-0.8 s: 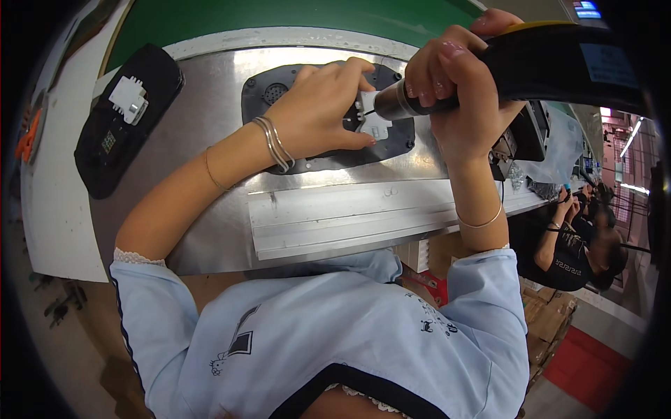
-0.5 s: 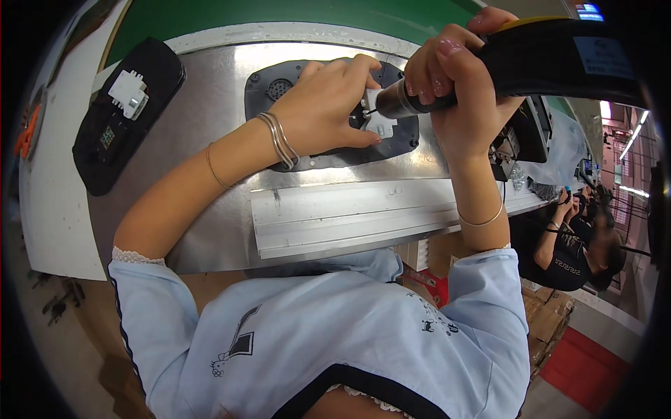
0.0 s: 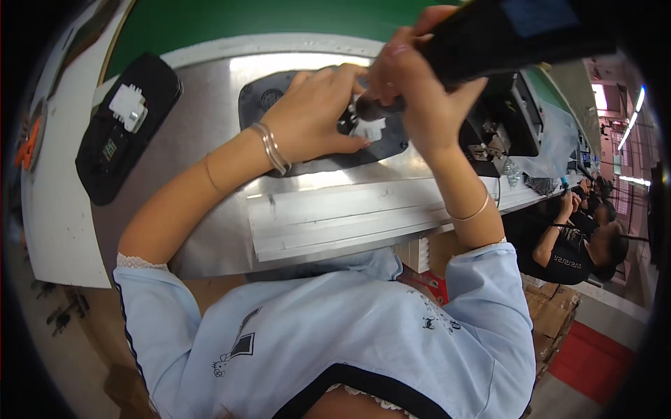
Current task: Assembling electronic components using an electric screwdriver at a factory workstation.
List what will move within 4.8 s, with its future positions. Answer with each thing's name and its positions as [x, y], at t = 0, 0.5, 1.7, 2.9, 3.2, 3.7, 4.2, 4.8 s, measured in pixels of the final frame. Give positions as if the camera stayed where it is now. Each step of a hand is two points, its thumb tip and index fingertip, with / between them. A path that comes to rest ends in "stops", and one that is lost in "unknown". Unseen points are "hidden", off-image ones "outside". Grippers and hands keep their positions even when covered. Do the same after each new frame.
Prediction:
black and yellow electric screwdriver: [477, 44] [571, 198] [588, 178] [550, 99] [548, 104] [547, 106] [533, 84] [525, 82]
black plastic panel with white module: [323, 122] [403, 30] [476, 35] stops
black plastic panel with white module: [125, 127] [125, 127] [135, 118] [371, 115] [370, 109] [372, 109] [370, 110] [365, 110]
left hand: [361, 142]/[364, 83] [374, 56]/[389, 23] [125, 133]/[129, 89] [387, 158]/[404, 125] [387, 148]/[404, 117] [386, 139]/[403, 114] [387, 140]/[396, 114] [383, 142]/[394, 117]
right hand: [389, 36]/[421, 14] [521, 170]/[539, 159] [571, 152]/[583, 142] [501, 78]/[515, 62] [506, 85]/[518, 69] [506, 85]/[519, 69] [496, 59]/[509, 52] [473, 65]/[490, 57]

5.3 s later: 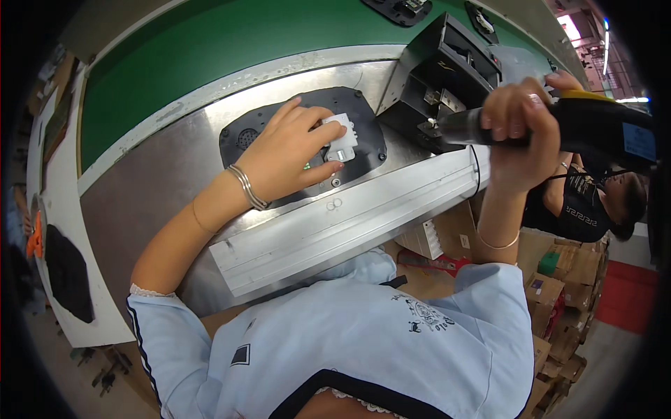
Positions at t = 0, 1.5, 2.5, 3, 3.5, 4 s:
black and yellow electric screwdriver: [566, 124] [474, 69] [565, 99] [536, 102] [420, 37] [407, 36]
left hand: [336, 165]/[338, 136] [338, 165]/[338, 103] [334, 163]/[334, 117] [337, 162]/[334, 110] [345, 163]/[330, 109] [345, 162]/[325, 116]
right hand: [530, 98]/[538, 60] [420, 66]/[432, 43] [530, 80]/[545, 61] [497, 80]/[505, 39] [352, 50]/[367, 16] [341, 54]/[356, 23]

